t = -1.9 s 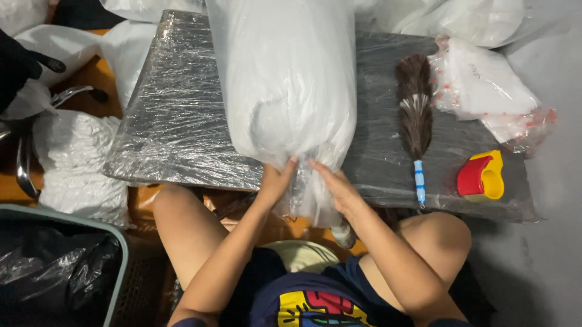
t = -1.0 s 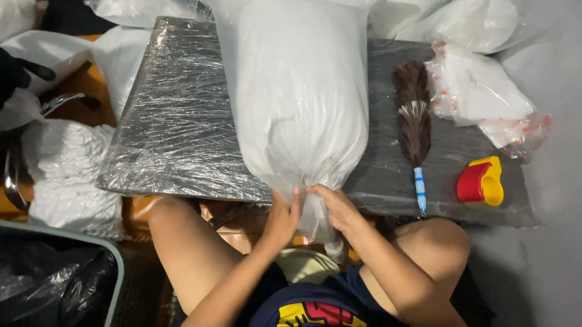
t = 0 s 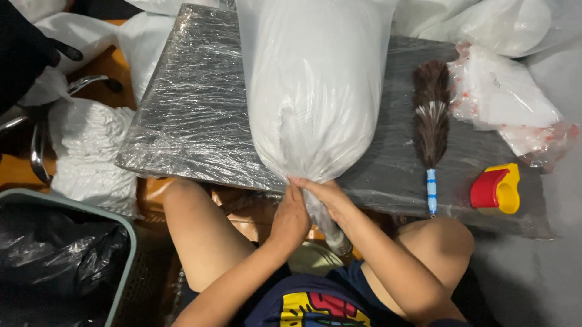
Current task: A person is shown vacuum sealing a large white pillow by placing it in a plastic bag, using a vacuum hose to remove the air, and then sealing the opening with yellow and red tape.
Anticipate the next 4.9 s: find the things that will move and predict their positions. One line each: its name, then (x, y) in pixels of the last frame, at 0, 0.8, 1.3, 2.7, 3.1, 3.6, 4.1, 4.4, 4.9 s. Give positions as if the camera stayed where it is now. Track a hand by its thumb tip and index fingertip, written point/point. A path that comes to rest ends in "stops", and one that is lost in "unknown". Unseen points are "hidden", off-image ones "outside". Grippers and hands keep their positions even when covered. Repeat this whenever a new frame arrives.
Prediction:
white pillow in clear plastic bag: (315, 91) (317, 89) (325, 87) (326, 81) (334, 73) (313, 92) (311, 132) (317, 138) (322, 136)
gray vacuum hose: (337, 241) (340, 242) (349, 245) (344, 232) (355, 229) (342, 231) (345, 234) (351, 234) (356, 227)
left hand: (298, 211)/(291, 178) (315, 243)/(306, 213) (310, 125)/(271, 115) (299, 121)/(265, 113) (274, 160)/(258, 136) (168, 236)/(168, 233) outside (196, 215)/(199, 213) (193, 217)/(196, 215)
right hand: (284, 179)/(308, 172) (292, 190)/(306, 183) (309, 190)/(308, 181) (306, 181)/(314, 178) (329, 169)/(334, 173) (315, 174)/(320, 176) (334, 173)/(325, 170) (332, 165)/(330, 170) (338, 162)/(336, 164)

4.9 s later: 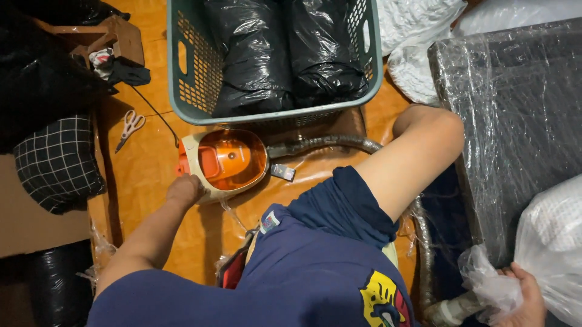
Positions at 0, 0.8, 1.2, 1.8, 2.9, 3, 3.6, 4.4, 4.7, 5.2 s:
white pillow in clear plastic bag: (553, 243) (551, 262) (563, 260) outside outside outside outside outside stops
gray vacuum hose: (446, 312) (453, 324) (454, 325) outside hidden hidden hidden (510, 200) stops
left hand: (423, 147)/(420, 147) (297, 176)/(293, 172) (205, 196)/(194, 195) (349, 171)/(356, 148) outside outside outside outside outside outside
right hand: (520, 271)/(510, 267) (523, 276)/(516, 283) (527, 295)/(524, 282) (522, 295)/(515, 286) (509, 314)/(501, 293) (504, 309)/(494, 290) (516, 301)/(513, 283) (514, 299)/(504, 282) stops

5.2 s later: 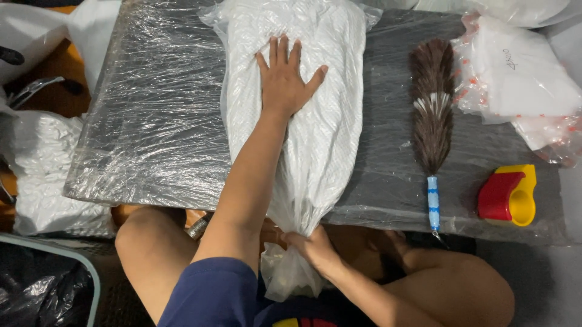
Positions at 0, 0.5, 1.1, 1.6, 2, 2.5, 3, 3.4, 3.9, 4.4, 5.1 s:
left hand: (324, 69)/(295, 43) (324, 69)/(295, 44) (323, 70)/(295, 46) (323, 71)/(296, 47) (322, 72)/(295, 48) (321, 73)/(295, 50) (320, 74)/(295, 50) (319, 74)/(295, 51) (319, 75)/(295, 51) (319, 75)/(296, 52) (328, 52)/(296, 25)

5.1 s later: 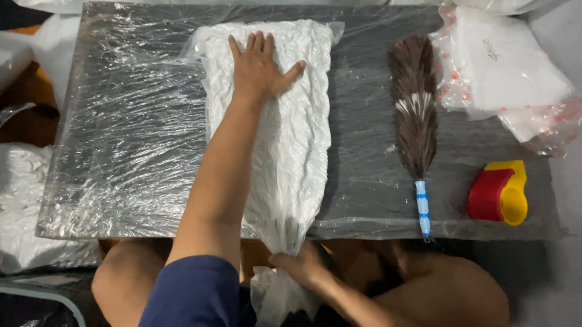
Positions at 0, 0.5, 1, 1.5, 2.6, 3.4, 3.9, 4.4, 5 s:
white pillow in clear plastic bag: (271, 125) (270, 125) (272, 126) (281, 124) (274, 138) (277, 143) (276, 132) stops
left hand: (302, 62)/(266, 35) (309, 50)/(271, 48) (328, 47)/(304, 37) (258, 31)/(239, 22) (335, 174)/(318, 125) (329, 170)/(323, 129) (335, 170)/(324, 131) stops
right hand: (277, 259)/(275, 255) (279, 258)/(280, 242) (282, 262)/(280, 249) (284, 264)/(282, 248) (279, 262)/(275, 258) (285, 262)/(277, 256) stops

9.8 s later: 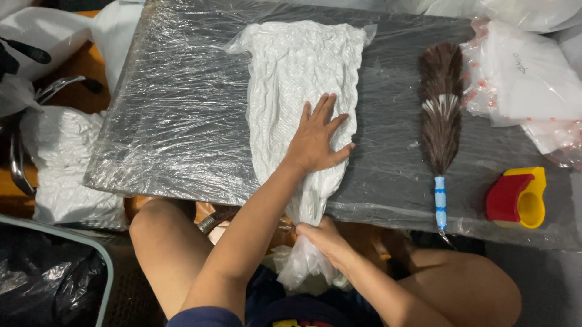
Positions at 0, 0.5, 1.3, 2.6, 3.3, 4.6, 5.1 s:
white pillow in clear plastic bag: (303, 113) (303, 113) (306, 120) (314, 119) (313, 119) (308, 120) (306, 106)
gray vacuum hose: (209, 223) (210, 223) hidden hidden hidden hidden (199, 212)
left hand: (353, 146)/(346, 116) (351, 141)/(345, 107) (278, 101)/(254, 116) (379, 188)/(357, 167) (390, 184)/(352, 183) (267, 130)/(256, 126) (275, 128)/(270, 136)
right hand: (298, 231)/(295, 233) (298, 230)/(295, 230) (303, 234)/(305, 237) (301, 238)/(300, 231) (303, 238)/(297, 231) (304, 232)/(300, 223) (298, 220)/(301, 223)

